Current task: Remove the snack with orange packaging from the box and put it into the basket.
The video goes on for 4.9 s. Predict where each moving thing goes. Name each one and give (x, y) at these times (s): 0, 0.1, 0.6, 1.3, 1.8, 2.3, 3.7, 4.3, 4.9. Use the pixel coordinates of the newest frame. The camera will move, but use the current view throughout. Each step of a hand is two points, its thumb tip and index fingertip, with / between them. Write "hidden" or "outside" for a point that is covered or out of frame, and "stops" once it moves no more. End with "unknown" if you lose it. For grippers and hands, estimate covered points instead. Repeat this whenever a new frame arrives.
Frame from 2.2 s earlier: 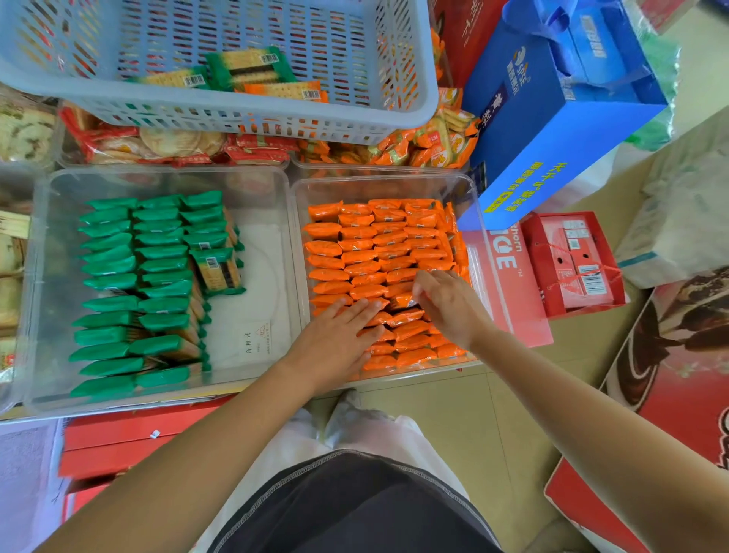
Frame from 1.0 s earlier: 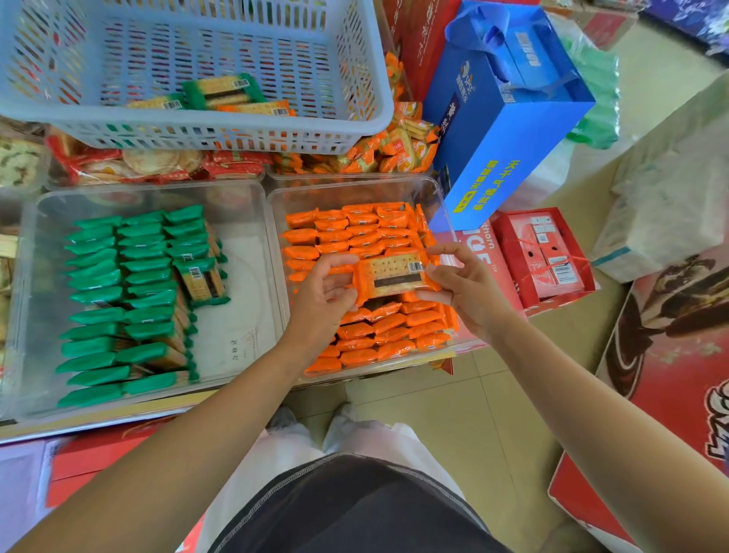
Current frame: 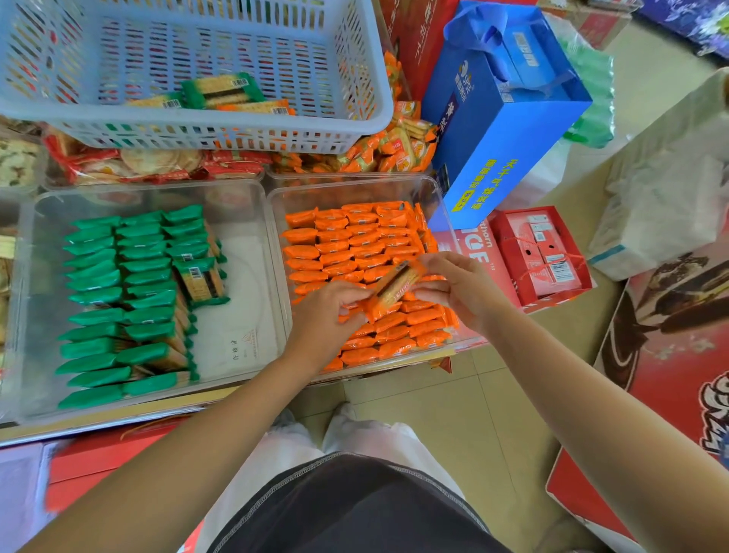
orange cracker packet: (394, 287) (394, 291) (397, 279) (386, 298) stops
orange cracker packet: (376, 278) (376, 278) (376, 278) (376, 278) (376, 278) (374, 282) (396, 274) (393, 284) (388, 275)
left hand: (368, 312)/(376, 285) (365, 314)/(373, 286) (367, 336)/(370, 292) (356, 340)/(357, 304) (344, 343)/(336, 329) (345, 332)/(343, 312) (366, 275)/(378, 269) (381, 313)/(369, 259) (363, 278)/(366, 281)
right hand: (420, 258)/(416, 264) (420, 269)/(417, 268) (427, 274)/(414, 254) (398, 293)/(392, 286) (387, 302)/(390, 286) (387, 295)/(382, 282) (433, 248)/(432, 268) (428, 278)/(419, 251) (433, 271)/(436, 274)

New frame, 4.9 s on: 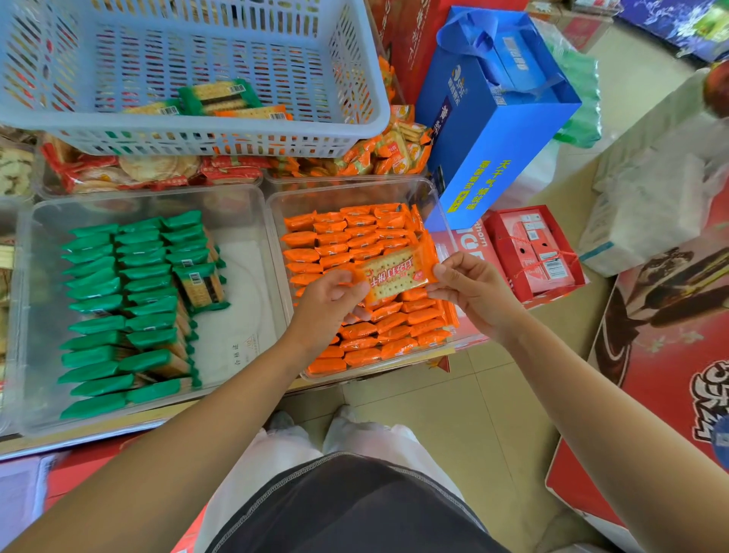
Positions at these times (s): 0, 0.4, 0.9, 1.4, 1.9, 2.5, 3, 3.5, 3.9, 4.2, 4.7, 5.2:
orange cracker packet: (391, 275) (399, 288) (402, 268) (382, 287) stops
orange cracker packet: (375, 274) (375, 274) (375, 274) (375, 274) (375, 274) (375, 274) (380, 265) (382, 265) (382, 282) (372, 279) (363, 280) (358, 277)
left hand: (365, 279)/(368, 282) (370, 301)/(367, 289) (369, 331)/(372, 296) (359, 329)/(366, 297) (351, 330)/(363, 308) (348, 321)/(356, 286) (346, 320)/(356, 287) (363, 272)/(361, 268) (346, 290)/(358, 284) (342, 290)/(334, 249) (329, 267)/(327, 313) (337, 292)/(330, 282)
right hand: (435, 270)/(437, 273) (436, 260)/(415, 274) (424, 267)/(423, 245) (393, 288)/(377, 278) (388, 287)/(381, 283) (383, 275)/(381, 271) (396, 256)/(393, 254) (415, 248)/(419, 255) (416, 258)/(414, 272) (405, 275)/(405, 253) (403, 279)/(404, 279) (405, 271)/(401, 275)

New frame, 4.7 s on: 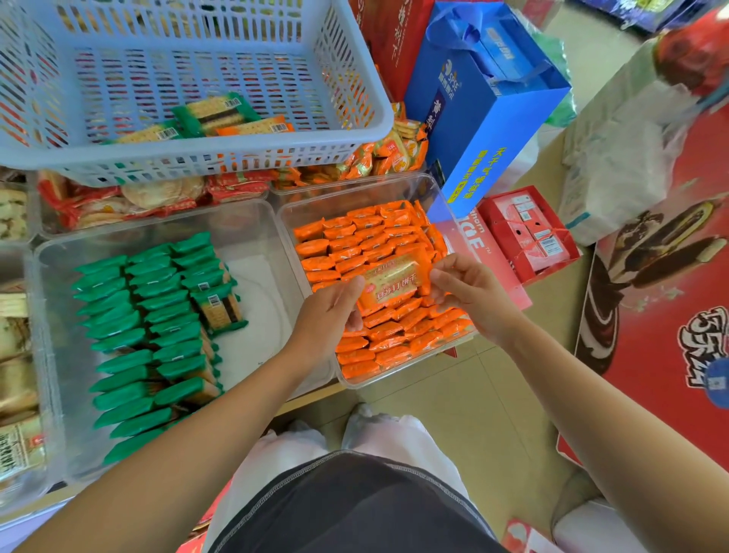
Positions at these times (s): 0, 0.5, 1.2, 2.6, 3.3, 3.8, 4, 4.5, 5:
orange cracker packet: (393, 282) (386, 279) (407, 258) (394, 273) stops
orange cracker packet: (385, 261) (385, 261) (385, 261) (385, 261) (385, 261) (384, 262) (388, 258) (412, 230) (437, 248)
left hand: (361, 274)/(361, 318) (369, 297)/(360, 287) (383, 323)/(373, 283) (364, 331)/(357, 299) (371, 308)/(358, 286) (368, 304)/(357, 287) (369, 303)/(357, 284) (380, 259)/(363, 248) (399, 257)/(410, 259)
right hand: (430, 275)/(430, 276) (429, 268)/(427, 272) (428, 253)/(423, 237) (403, 272)/(389, 266) (394, 260)/(387, 260) (391, 257)/(389, 257) (397, 251)/(397, 252) (435, 217)/(440, 219) (454, 219)/(459, 225)

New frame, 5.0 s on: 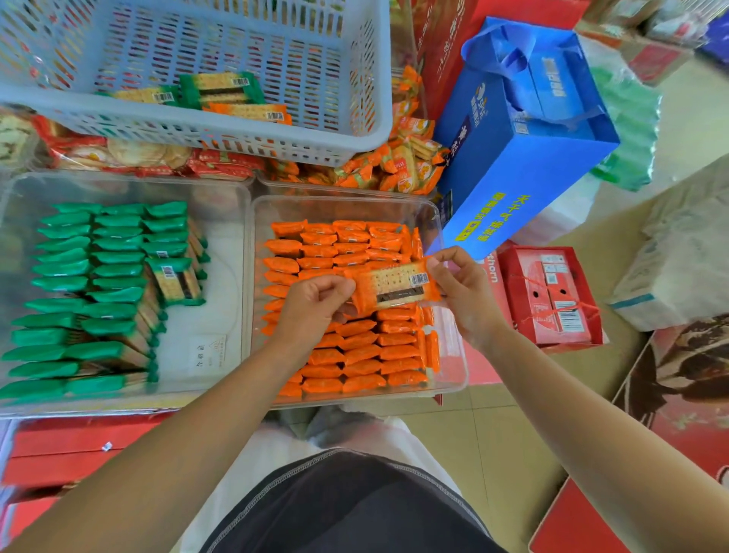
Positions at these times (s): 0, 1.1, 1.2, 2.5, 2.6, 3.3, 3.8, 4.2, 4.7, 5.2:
orange cracker packet: (396, 286) (348, 298) (347, 303) (357, 285) (356, 282) (350, 281) stops
orange cracker packet: (352, 272) (352, 272) (352, 272) (352, 272) (352, 272) (352, 272) (350, 270) (356, 251) (363, 282) (357, 285)
left hand: (351, 284)/(361, 290) (312, 281)/(319, 292) (314, 288)/(318, 295) (316, 323)/(326, 284) (314, 320)/(326, 284) (305, 313)/(309, 291) (311, 311)/(320, 270) (311, 308)/(320, 269) (325, 270)/(327, 276) (323, 301)/(325, 253)
right hand: (430, 260)/(432, 268) (391, 296)/(389, 302) (393, 299)/(390, 303) (371, 290)/(356, 273) (368, 287)/(357, 271) (366, 271)/(360, 265) (362, 271)/(358, 272) (378, 248)/(382, 248) (400, 256)/(401, 270) (404, 273)/(406, 281)

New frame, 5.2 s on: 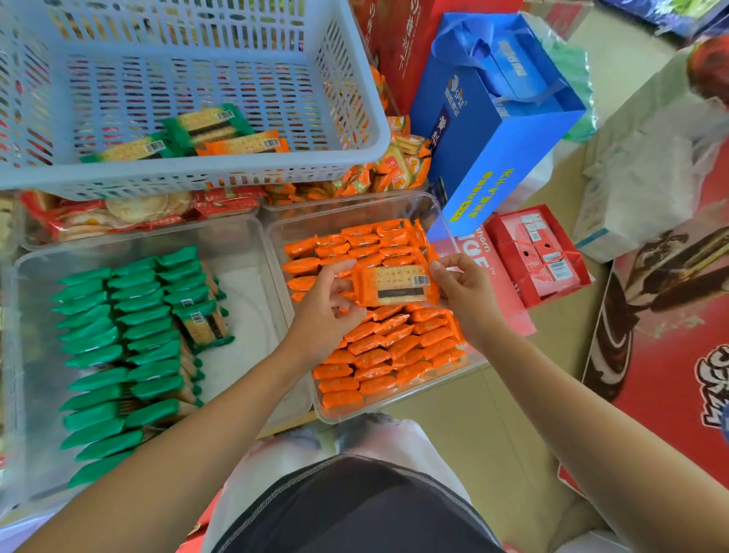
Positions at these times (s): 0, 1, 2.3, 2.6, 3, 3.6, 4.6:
orange cracker packet: (396, 285) (388, 282) (370, 268) (368, 262) stops
orange cracker packet: (366, 261) (366, 261) (366, 261) (366, 261) (368, 258) (387, 256) (370, 275)
left hand: (369, 308)/(357, 263) (370, 302)/(363, 288) (347, 317)/(344, 293) (349, 315)/(346, 295) (347, 317)/(348, 293) (359, 255)/(350, 247) (350, 284)/(348, 260)
right hand: (432, 264)/(436, 271) (428, 257)/(411, 273) (380, 271)/(377, 272) (372, 271)/(366, 260) (378, 255)/(374, 250) (415, 247)/(423, 253) (411, 264)/(399, 250)

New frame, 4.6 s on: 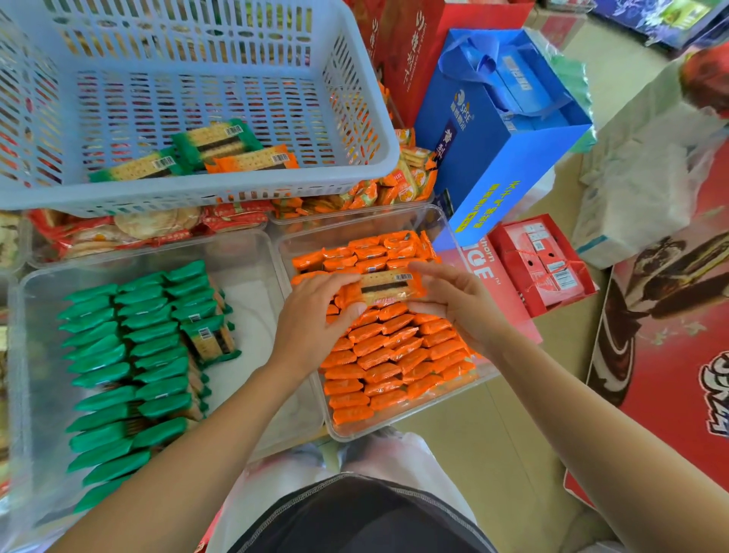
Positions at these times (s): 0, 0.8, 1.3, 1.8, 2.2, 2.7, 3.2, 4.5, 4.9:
orange cracker packet: (382, 290) (386, 290) (392, 274) (383, 265) (378, 274) (370, 265) (370, 265) hidden hidden
orange cracker packet: (369, 251) (369, 251) (369, 251) (369, 251) (369, 251) (369, 251) (368, 247) (409, 301) (405, 311)
left hand: (363, 300)/(358, 274) (350, 282)/(364, 276) (368, 308)/(361, 263) (358, 322)/(350, 285) (357, 318)/(351, 285) (353, 325)/(347, 293) (359, 324)/(347, 285) (363, 295)/(371, 292) (387, 335)/(376, 287)
right hand: (422, 278)/(410, 264) (423, 277)/(414, 286) (413, 271)/(414, 252) (403, 258)/(383, 245) (385, 275)/(378, 264) (386, 263)/(380, 259) (377, 260)/(373, 260) (434, 278)/(433, 298) (430, 286)/(429, 302)

